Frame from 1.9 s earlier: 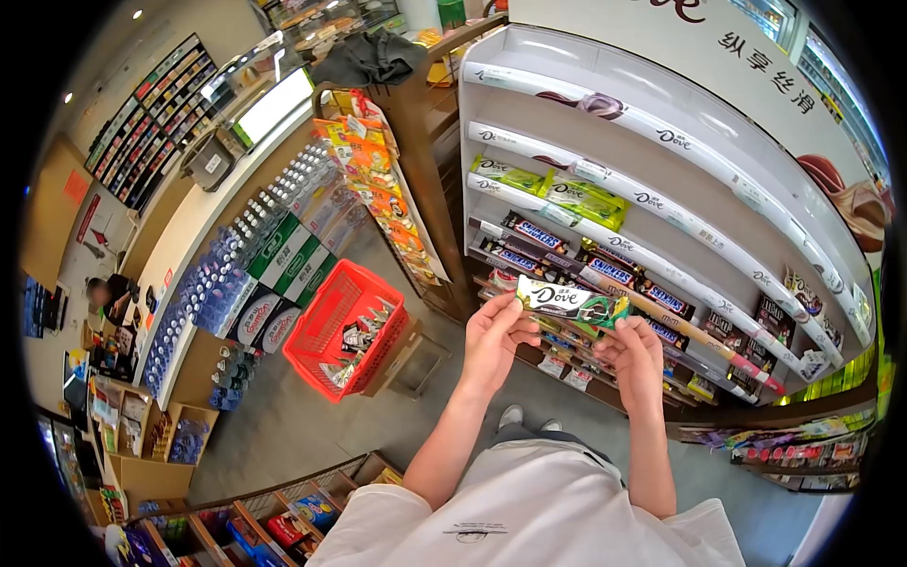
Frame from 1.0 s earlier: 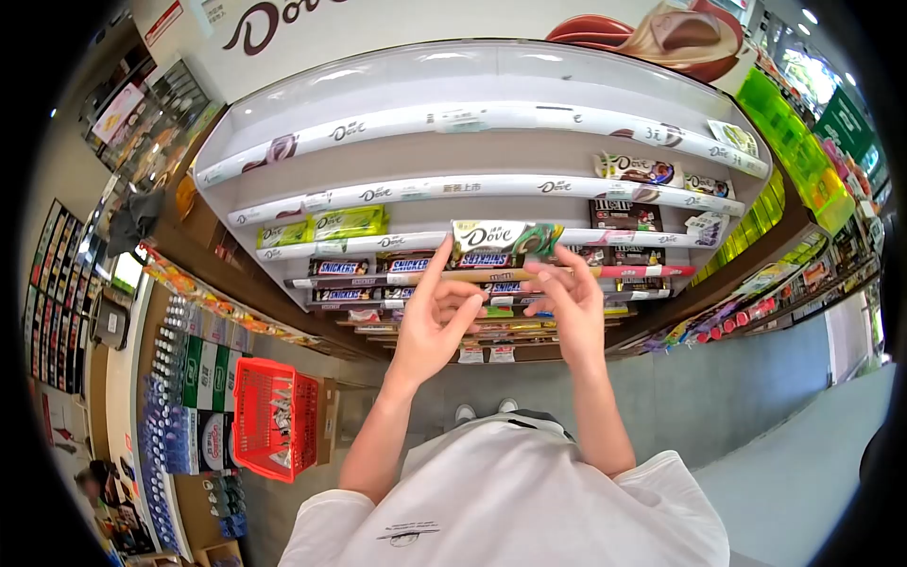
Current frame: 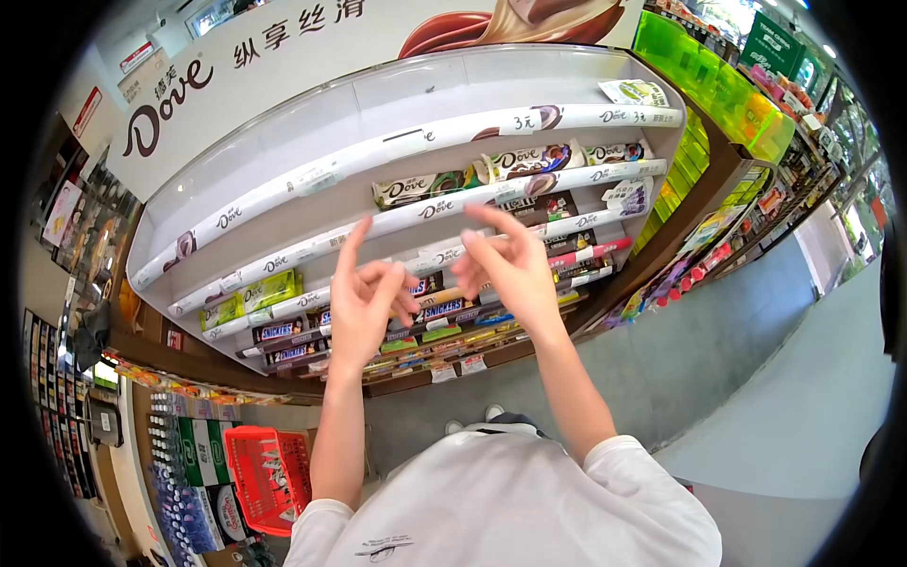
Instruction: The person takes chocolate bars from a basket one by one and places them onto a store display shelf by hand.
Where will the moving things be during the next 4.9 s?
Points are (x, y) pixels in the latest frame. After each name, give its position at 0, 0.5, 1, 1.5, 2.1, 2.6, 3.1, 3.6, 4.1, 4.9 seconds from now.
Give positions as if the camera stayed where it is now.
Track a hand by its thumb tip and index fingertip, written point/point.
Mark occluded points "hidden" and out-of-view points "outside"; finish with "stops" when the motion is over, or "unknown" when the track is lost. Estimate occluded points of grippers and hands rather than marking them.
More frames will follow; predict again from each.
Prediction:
left hand: (400, 266)/(371, 222) (412, 352)/(414, 334) (410, 369)/(411, 355) (379, 382)/(383, 377) (265, 461)/(277, 458) (251, 470)/(255, 466) (243, 519)/(240, 513) (285, 543)/(287, 539) (288, 518)/(285, 515) (302, 516)/(298, 512)
right hand: (468, 239)/(471, 210) (480, 303)/(473, 303) (470, 313)/(463, 316) (443, 325)/(439, 328) (310, 419)/(314, 417) (278, 432)/(276, 430) (244, 466)/(244, 469) (273, 493)/(273, 491) (287, 506)/(287, 508) (293, 489)/(294, 492)

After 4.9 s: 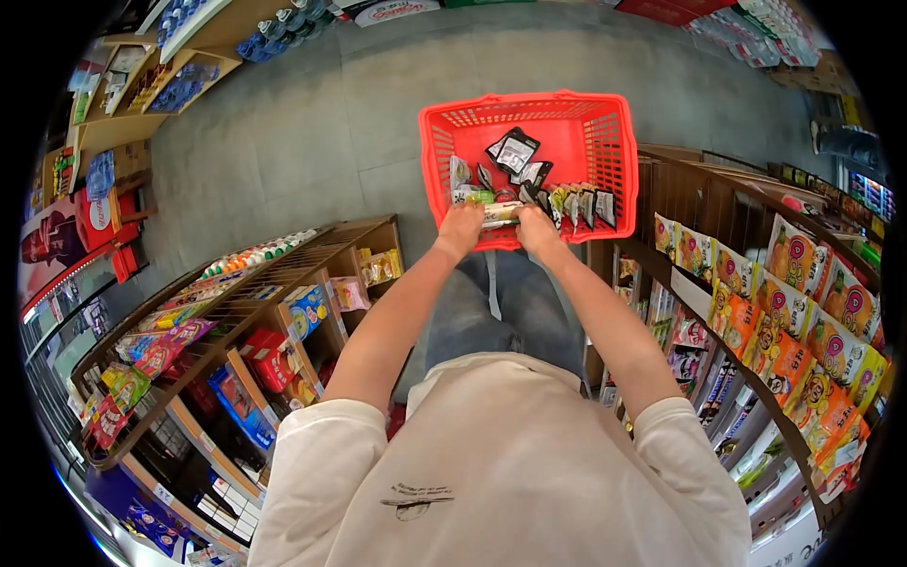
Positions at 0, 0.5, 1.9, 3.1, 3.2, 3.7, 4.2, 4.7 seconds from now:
green and white Dove chocolate bar: (500, 214) (493, 218) (620, 368) (598, 503) (598, 506) (640, 531) (667, 529) (695, 547)
left hand: (472, 226)/(476, 214) (471, 228)/(467, 218) (589, 341)/(595, 334) (592, 506)/(599, 496) (592, 511)/(599, 501) (625, 540)/(650, 528) (642, 539)/(677, 527) (673, 560)/(705, 552)
right hand: (525, 224)/(515, 216) (527, 221)/(526, 209) (641, 424)/(646, 405) (595, 526)/(599, 518) (592, 527)/(599, 519) (617, 551)/(631, 544) (642, 548)/(656, 542) (666, 562)/(678, 558)

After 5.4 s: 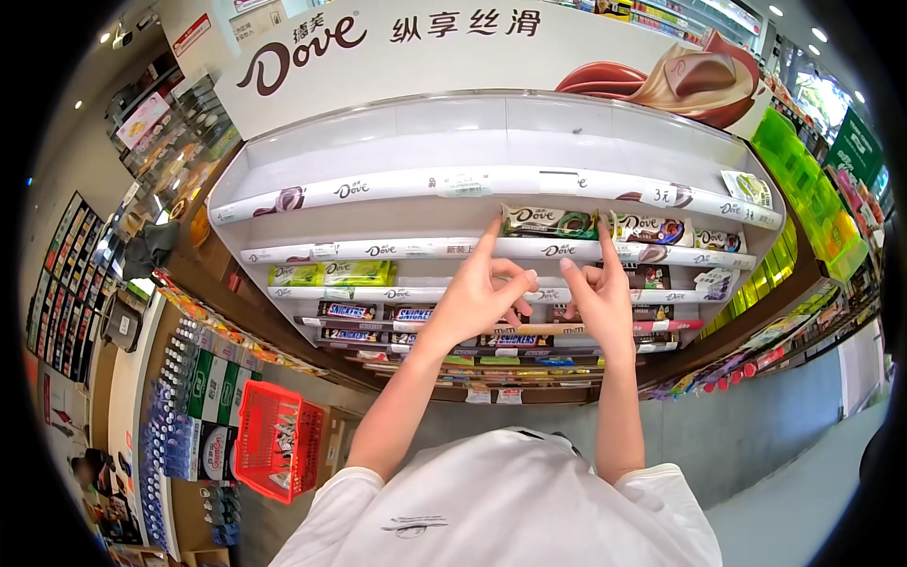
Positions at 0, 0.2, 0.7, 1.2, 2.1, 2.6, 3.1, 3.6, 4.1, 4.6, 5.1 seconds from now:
yellow and white Dove chocolate bar: hidden hidden hidden hidden (290, 474) (290, 474) (290, 474) (289, 473) (290, 471) (260, 472) (217, 464)
left hand: (532, 275)/(495, 221) (530, 272)/(492, 226) (528, 276)/(491, 226) (447, 347)/(453, 348) (270, 520)/(276, 518) (271, 521)/(275, 516) (277, 490)/(281, 489) (287, 482)/(289, 480) (296, 484)/(294, 481) (254, 482)/(253, 484) (209, 480)/(218, 478)
right hand: (567, 266)/(601, 232) (573, 268)/(605, 230) (607, 295)/(623, 262) (527, 326)/(520, 326) (259, 492)/(260, 490) (248, 496)/(251, 493) (275, 468)/(278, 461) (297, 472)/(295, 462) (296, 470)/(296, 467) (267, 469)/(270, 465) (217, 451)/(220, 453)

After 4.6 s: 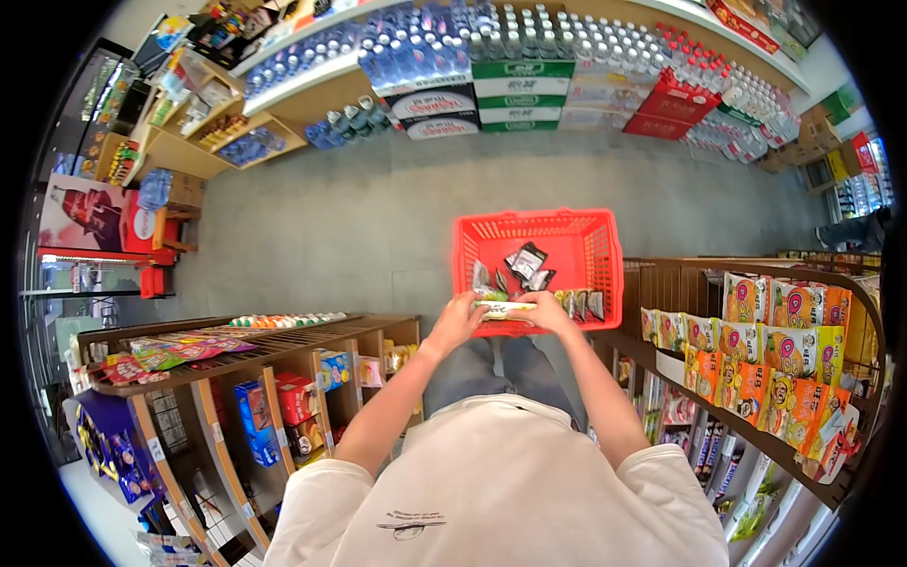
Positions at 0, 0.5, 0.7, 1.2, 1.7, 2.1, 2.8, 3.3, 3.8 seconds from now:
yellow and white Dove chocolate bar: (505, 309) (503, 281) (509, 280) (527, 307) (598, 436) (622, 546) outside outside outside
left hand: (484, 307)/(478, 301) (461, 268)/(470, 273) (466, 268)/(475, 268) (481, 284)/(482, 283) (552, 420)/(575, 401) (581, 544)/(614, 521) outside outside outside
right hand: (511, 314)/(515, 306) (530, 278)/(521, 269) (549, 284)/(544, 268) (564, 335)/(569, 323) (586, 460)/(622, 450) (598, 557)/(625, 552) outside outside outside

